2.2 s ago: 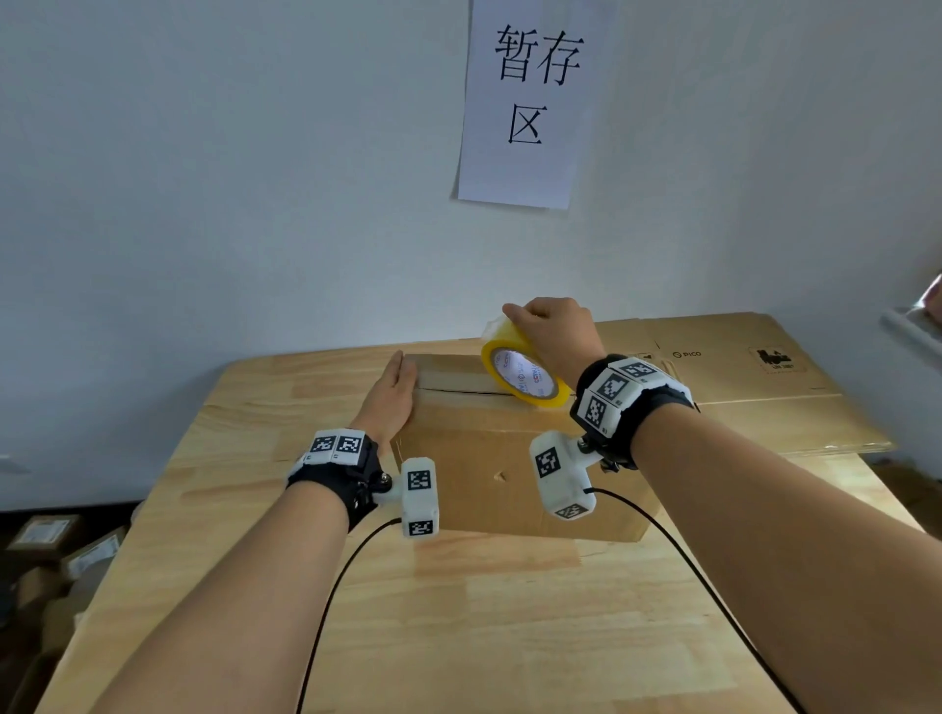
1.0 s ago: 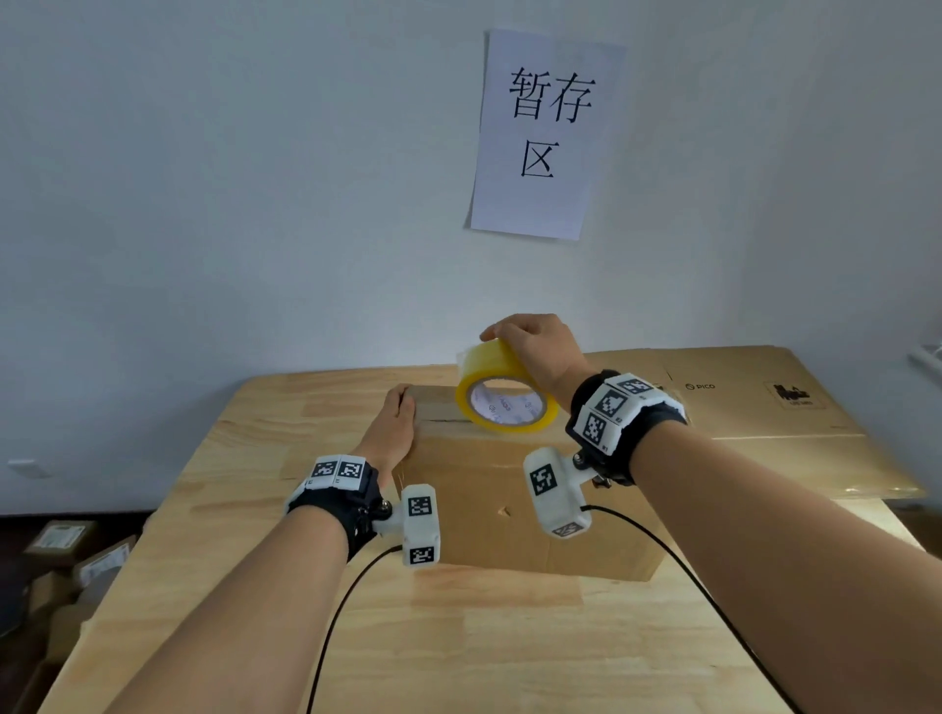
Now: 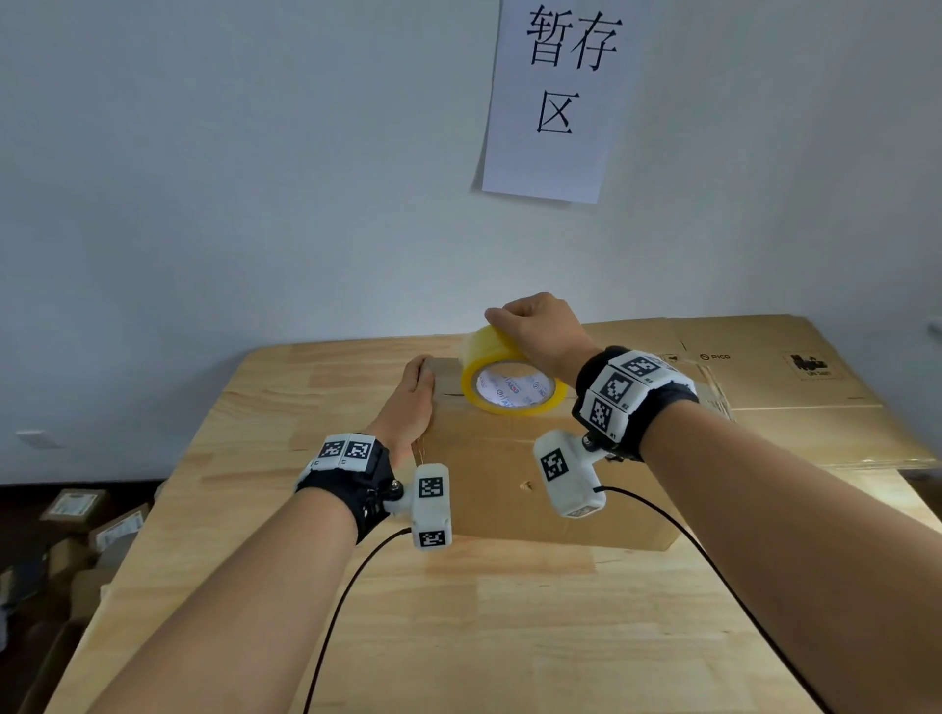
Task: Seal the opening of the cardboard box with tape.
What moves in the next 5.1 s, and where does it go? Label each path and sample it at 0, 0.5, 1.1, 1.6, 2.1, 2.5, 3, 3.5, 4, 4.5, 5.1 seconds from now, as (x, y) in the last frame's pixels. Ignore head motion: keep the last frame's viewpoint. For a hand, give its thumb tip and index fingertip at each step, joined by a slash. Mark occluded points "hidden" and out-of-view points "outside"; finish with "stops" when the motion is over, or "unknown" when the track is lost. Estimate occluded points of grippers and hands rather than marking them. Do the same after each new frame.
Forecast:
yellow roll of clear tape: (512, 375) (506, 380) (503, 385) (498, 384) (502, 383) (503, 381) (507, 380) (508, 380) (511, 380) (525, 373) (493, 384)
left hand: (428, 363)/(430, 351) (428, 363)/(433, 355) (454, 331)/(452, 364) (450, 331)/(442, 343) (449, 327)/(440, 337) (401, 300)/(409, 308) (444, 363)/(431, 359) (430, 364)/(428, 350) (426, 362)/(441, 352) (425, 363)/(440, 353) (430, 365)/(422, 348)
right hand: (491, 313)/(521, 331) (484, 320)/(521, 333) (474, 322)/(513, 341) (492, 314)/(498, 340) (460, 318)/(464, 332) (460, 323)/(466, 333) (467, 320)/(472, 333) (470, 320)/(473, 334) (481, 316)/(479, 330) (468, 323)/(473, 333) (442, 338)/(443, 345)

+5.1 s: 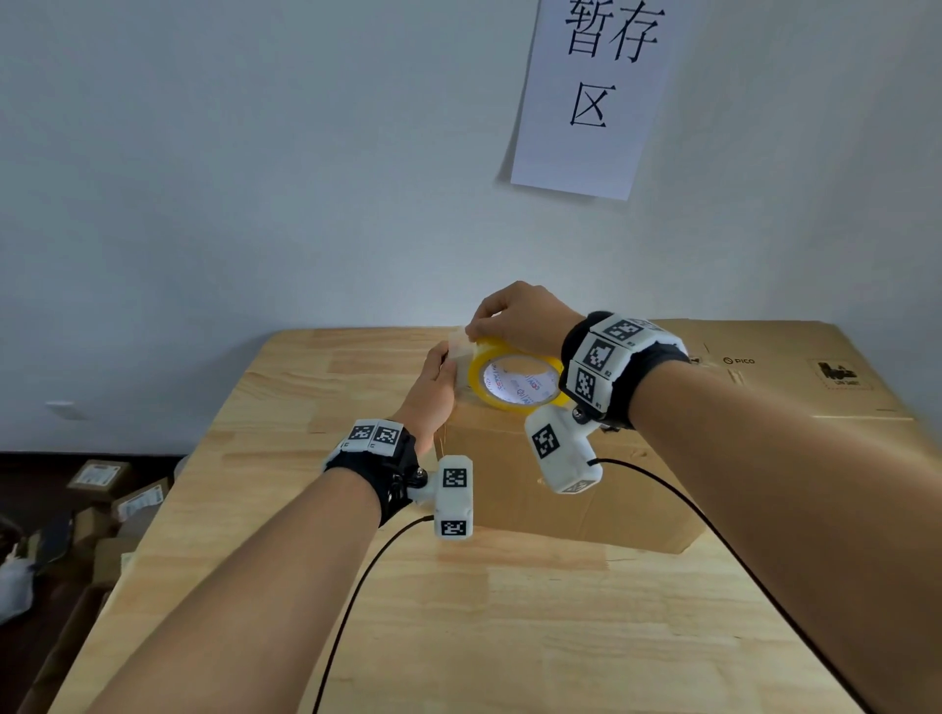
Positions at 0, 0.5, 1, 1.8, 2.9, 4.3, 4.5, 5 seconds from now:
left hand: (454, 354)/(446, 337) (421, 309)/(441, 344) (451, 340)/(450, 345) (461, 333)/(464, 337) (446, 353)/(451, 361) (417, 337)/(415, 357) (415, 345)/(408, 362) (417, 360)/(412, 377)
right hand: (469, 327)/(469, 335) (461, 330)/(464, 336) (463, 322)/(465, 339) (509, 305)/(551, 324) (484, 322)/(536, 350) (481, 354)/(492, 356) stops

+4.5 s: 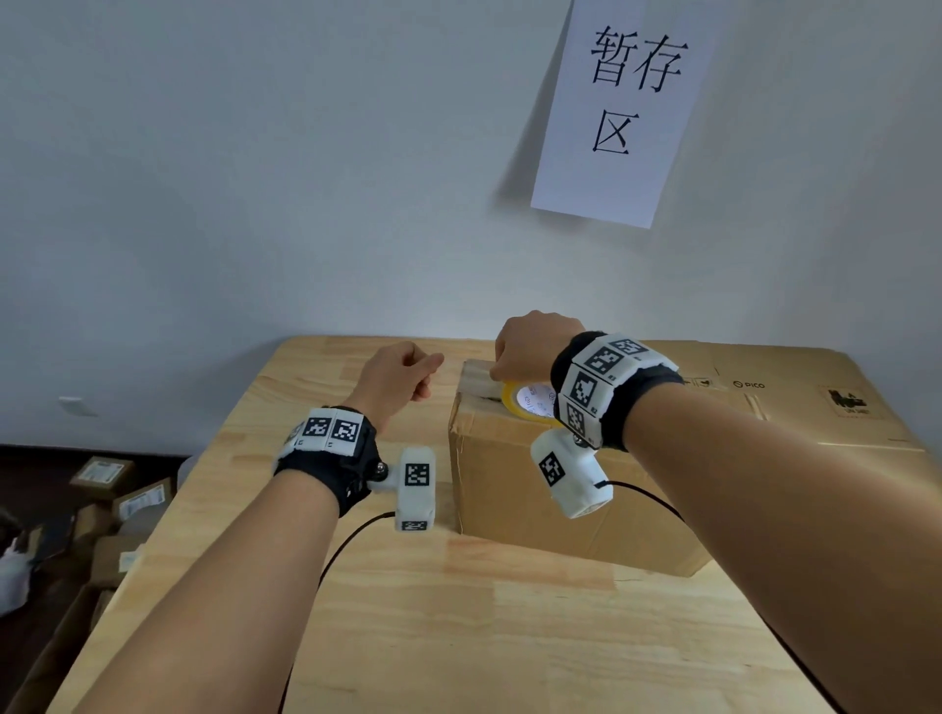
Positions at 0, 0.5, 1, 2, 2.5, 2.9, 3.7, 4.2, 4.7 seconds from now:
yellow roll of clear tape: (536, 397) (528, 395) (532, 394) (536, 395) (536, 395) (535, 395) (562, 387) (564, 388) (597, 391)
left hand: (438, 355)/(431, 371) (438, 370)/(433, 386) (447, 383)/(445, 398) (459, 422)/(457, 434) (464, 375)/(485, 406) (485, 358)/(490, 349) (485, 354)/(502, 356) (485, 356)/(499, 360) (485, 366)/(503, 362)
right hand: (497, 368)/(507, 369) (499, 364)/(507, 368) (497, 363)/(507, 366) (502, 360)/(507, 360) (507, 359)/(515, 363) (494, 356)/(519, 362) (517, 331)/(572, 349) (529, 319)/(581, 345) (556, 329)/(606, 345)

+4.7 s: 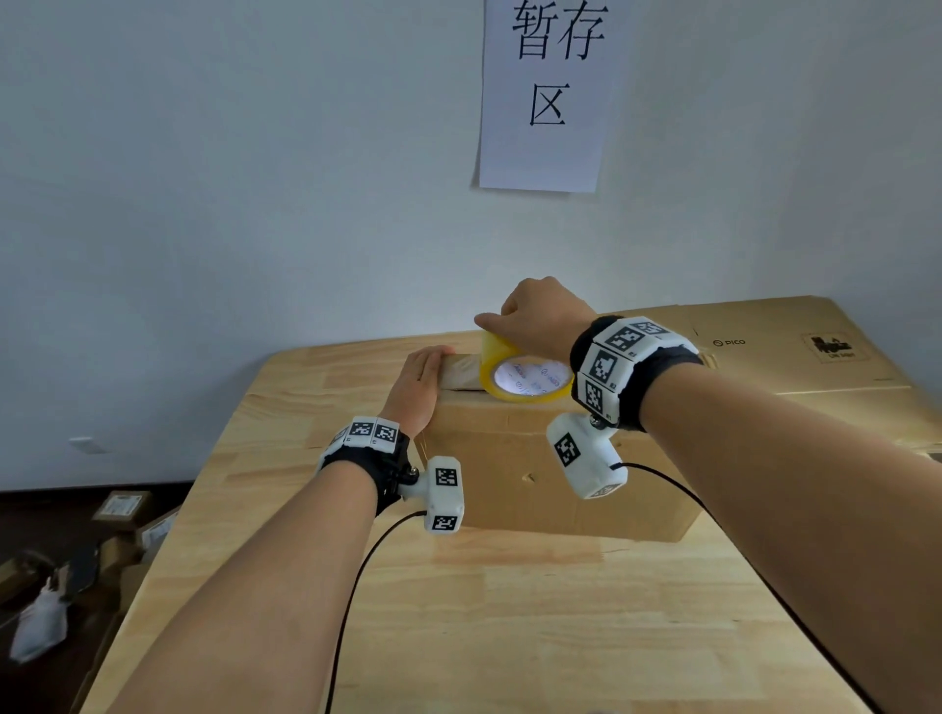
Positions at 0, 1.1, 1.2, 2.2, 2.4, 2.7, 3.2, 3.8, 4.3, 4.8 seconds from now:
yellow roll of clear tape: (528, 371) (565, 371) (565, 374) (577, 372) (578, 376) (578, 377) (577, 377) (570, 380) (562, 386) (570, 380)
left hand: (433, 359)/(453, 353) (432, 355)/(454, 351) (432, 354)/(454, 351) (449, 346)/(456, 346) (448, 347)/(459, 350) (439, 350)/(458, 352) (448, 349)/(459, 350) (471, 365)/(456, 347) stops
right hand: (483, 315)/(528, 324) (517, 318)/(560, 335) (523, 318)/(561, 334) (525, 320)/(583, 340) (528, 326)/(582, 343) (534, 327)/(581, 340) (527, 327)/(576, 342) (524, 336)/(566, 347) (536, 340)/(557, 355) (544, 343)/(558, 360)

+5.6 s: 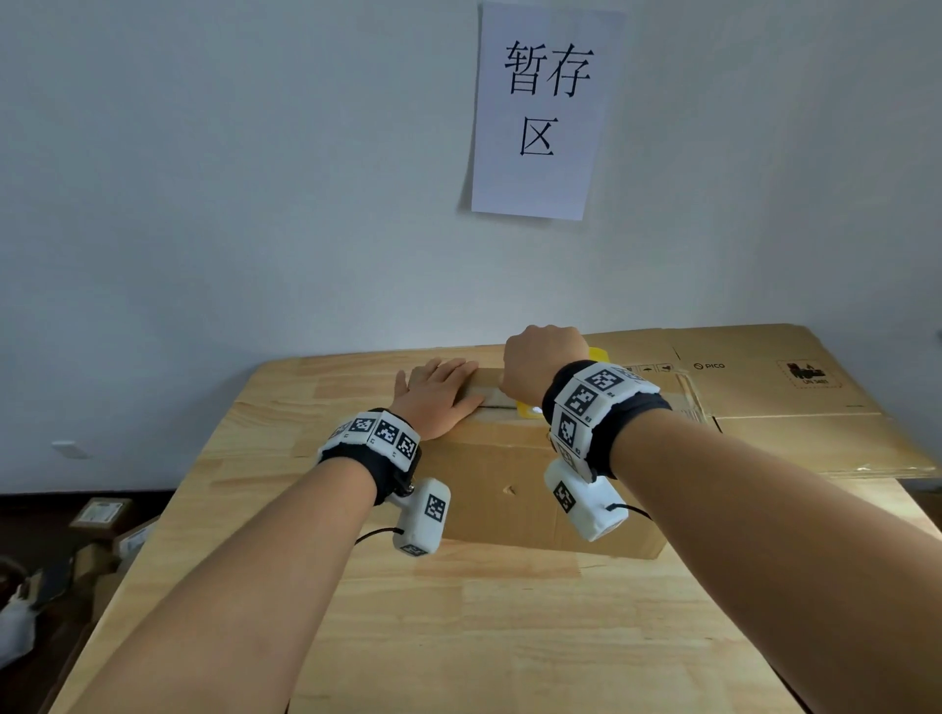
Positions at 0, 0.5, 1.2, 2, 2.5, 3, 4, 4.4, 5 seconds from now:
yellow roll of clear tape: (551, 389) (552, 387) (543, 391) (589, 395) (585, 400) (584, 400) (579, 404) (582, 394) (530, 386)
brown cardboard box: (531, 468) (531, 468) (533, 468) (537, 466) (536, 467) (534, 467) (535, 468) (528, 464) (483, 448)
left hand: (480, 393)/(474, 363) (481, 405)/(478, 364) (507, 452)/(503, 371) (504, 462)/(502, 369) (486, 381)/(499, 369) (486, 396)/(489, 367) (521, 392)/(494, 363) (510, 386)/(494, 356) (472, 372)/(465, 344)
right hand: (520, 363)/(531, 377) (522, 362)/(533, 377) (508, 352)/(527, 363) (555, 360)/(584, 366) (557, 364)/(584, 370) (558, 364)/(583, 372) (538, 366)/(573, 379) (527, 357)/(575, 369) (500, 345)/(536, 365)

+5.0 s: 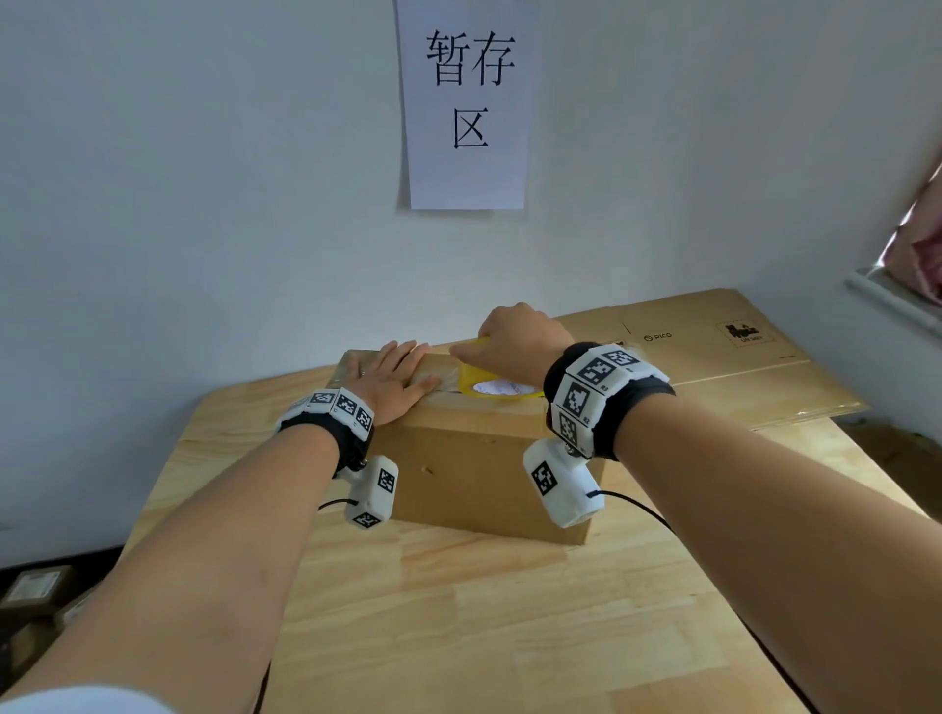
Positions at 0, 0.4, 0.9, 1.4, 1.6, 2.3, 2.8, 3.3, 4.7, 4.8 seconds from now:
yellow roll of clear tape: (499, 381) (535, 389) (526, 395) (547, 382) (564, 387) (611, 378) (648, 386) (673, 420) (665, 442) (666, 441)
brown cardboard box: (458, 450) (458, 452) (466, 455) (466, 451) (469, 452) (472, 450) stops
left hand: (436, 375)/(424, 346) (434, 379)/(428, 348) (460, 381)/(450, 352) (480, 389)/(454, 351) (481, 389)/(455, 352) (481, 387)/(457, 351) stops
right hand: (463, 344)/(502, 360) (513, 348)/(534, 355) (505, 356)/(521, 363) (493, 341)/(542, 346) (522, 344)/(564, 346) (558, 326)/(609, 356) (594, 339)/(646, 350) (613, 370)/(658, 375) (607, 388)/(641, 403) (610, 392)/(644, 413)

